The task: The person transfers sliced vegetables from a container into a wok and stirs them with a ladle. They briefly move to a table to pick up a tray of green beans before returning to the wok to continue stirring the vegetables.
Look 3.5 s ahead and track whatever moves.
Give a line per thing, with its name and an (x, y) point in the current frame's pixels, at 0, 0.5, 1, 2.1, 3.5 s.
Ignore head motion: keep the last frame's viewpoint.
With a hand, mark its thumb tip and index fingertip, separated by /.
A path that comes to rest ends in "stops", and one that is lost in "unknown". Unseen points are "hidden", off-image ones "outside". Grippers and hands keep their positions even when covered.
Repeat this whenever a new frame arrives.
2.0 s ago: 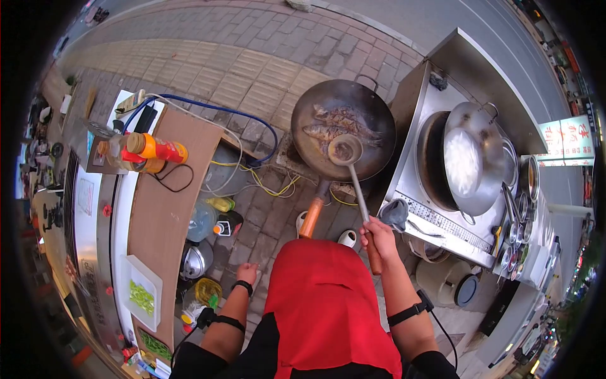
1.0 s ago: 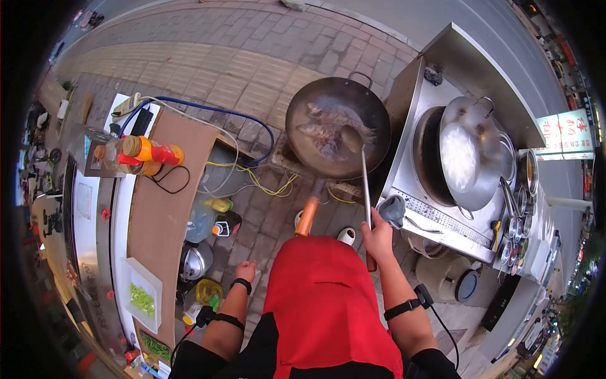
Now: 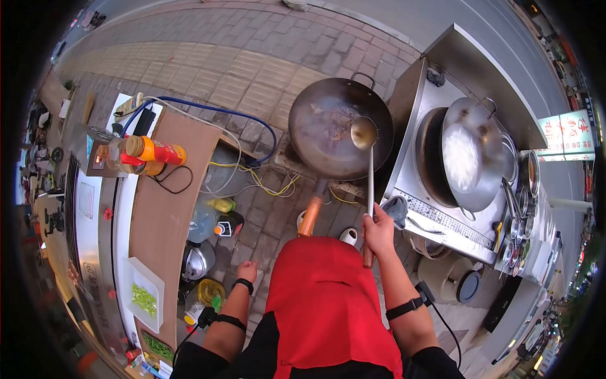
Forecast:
steel ladle with wooden handle: (370, 180) (355, 190) (350, 170) (343, 180) (361, 177)
right hand: (364, 216)/(365, 204) (357, 222)/(353, 216) (357, 199)/(352, 197) (356, 211)/(349, 208) (361, 209)/(361, 201)

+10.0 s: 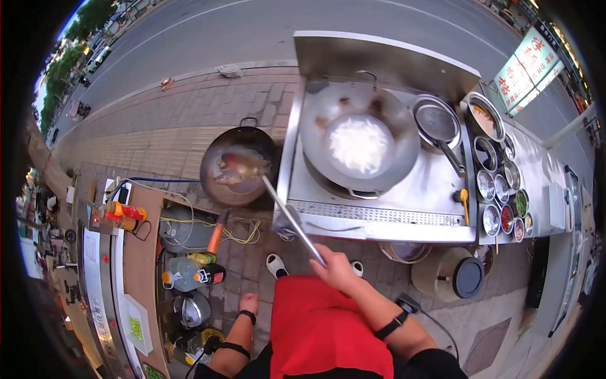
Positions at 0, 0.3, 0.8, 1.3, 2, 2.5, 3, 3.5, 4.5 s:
steel ladle with wooden handle: (286, 210) (430, 234) (435, 202) (398, 150) (374, 165) (435, 209) (460, 232) (462, 239) (405, 169)
left hand: (255, 294)/(255, 298) (280, 236)/(273, 229) (286, 222)/(274, 217) (276, 272)/(265, 267) (279, 300)/(268, 296) (288, 283)/(278, 279) (295, 283)/(285, 279) (296, 287)/(285, 283) (285, 289)/(275, 287)
right hand: (313, 262)/(313, 248) (422, 289)/(422, 289) (439, 251)/(434, 236) (400, 178)/(399, 168) (384, 194)/(378, 187) (456, 245)/(442, 236) (467, 256)/(463, 254) (460, 273)/(464, 258) (411, 205)/(407, 194)

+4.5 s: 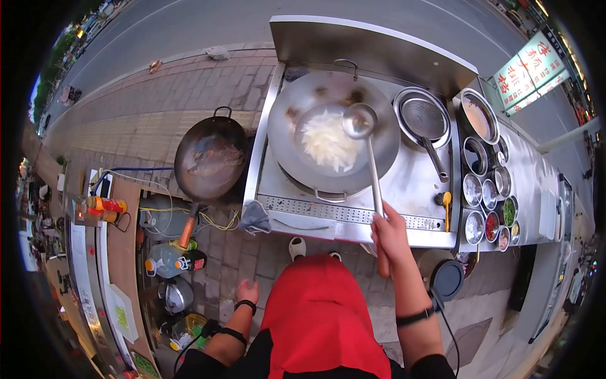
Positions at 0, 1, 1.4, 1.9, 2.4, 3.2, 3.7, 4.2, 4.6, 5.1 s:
steel ladle with wooden handle: (374, 175) (331, 186) (411, 236) (426, 230) (373, 201) (356, 181) (409, 224) (424, 221) stops
wire mesh strainer: (424, 123) (424, 123) (424, 123) (424, 123) (424, 123) (424, 123) (424, 123) (424, 123) (427, 119) (387, 74)
left hand: (255, 283)/(246, 279) (253, 279)/(245, 277) (254, 280)/(244, 276) (259, 274)/(249, 270) (250, 286)/(243, 285) (239, 238)/(232, 231) (251, 216)/(247, 206) (265, 249)/(252, 238) (290, 306)/(276, 300) (288, 316)/(277, 314)
right hand: (376, 217)/(374, 203) (347, 216)/(340, 210) (424, 284)/(417, 269) (416, 287)/(429, 267) (391, 235)/(387, 213) (362, 221)/(366, 206) (392, 277)/(406, 264) (429, 243)/(431, 245) (441, 152)/(439, 156) (431, 111)/(429, 100)

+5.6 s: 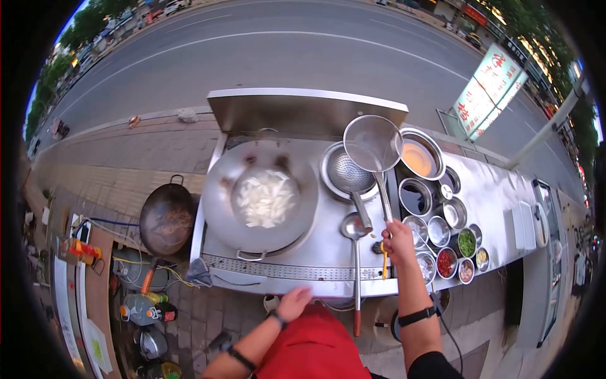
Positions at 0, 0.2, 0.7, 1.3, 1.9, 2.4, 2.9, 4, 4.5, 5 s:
wire mesh strainer: (375, 154) (400, 160) (375, 175) (367, 197) (367, 197) hidden hidden hidden hidden hidden
perforated steel skimmer: (349, 177) (349, 177) (339, 144) (355, 173) (350, 176) stops
gray cloth: (199, 273) (199, 273) (199, 273) (199, 273) (199, 271) (193, 302) (180, 342) outside outside outside
left hand: (311, 296)/(309, 289) (358, 217)/(361, 223) (361, 200)/(357, 206) (362, 204)/(367, 213) (194, 275)/(188, 269) (186, 312)/(188, 310) (178, 365)/(163, 354) outside outside outside
right hand: (388, 223)/(385, 224) (402, 240)/(403, 230) (385, 225)/(384, 224) (404, 255)/(401, 250) (356, 321)/(354, 313) (206, 338)/(205, 322) (179, 362)/(173, 356) outside outside outside

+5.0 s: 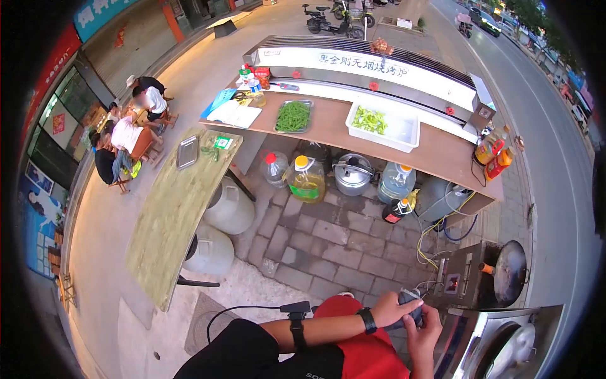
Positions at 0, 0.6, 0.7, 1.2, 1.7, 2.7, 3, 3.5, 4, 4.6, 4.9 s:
gray cloth: (410, 306) (443, 328) (418, 313) (261, 305) (241, 325) (195, 277) (171, 283) (157, 240) (223, 259) (412, 374) (451, 347)
metal tray of green beans: (294, 117) (294, 117) (294, 117) (294, 117) (294, 117) (200, 184) (172, 203) (170, 199) (170, 199) hidden hidden
left hand: (419, 303)/(413, 305) (420, 316)/(413, 318) (399, 308)/(390, 308) (269, 298)/(267, 302) (247, 325)/(248, 331) (214, 283)/(221, 292) (191, 290)/(199, 295) (182, 252)/(188, 257) (272, 265)/(278, 272) (406, 332)/(402, 337) (433, 318)/(428, 319)
right hand: (409, 317)/(420, 309) (446, 370)/(452, 366) (436, 374)/(442, 370) (408, 274)/(408, 273) (305, 142)/(306, 144) (220, 188)/(221, 187) (187, 203)/(187, 203) (183, 210)/(183, 212) (248, 274)/(253, 268) outside outside

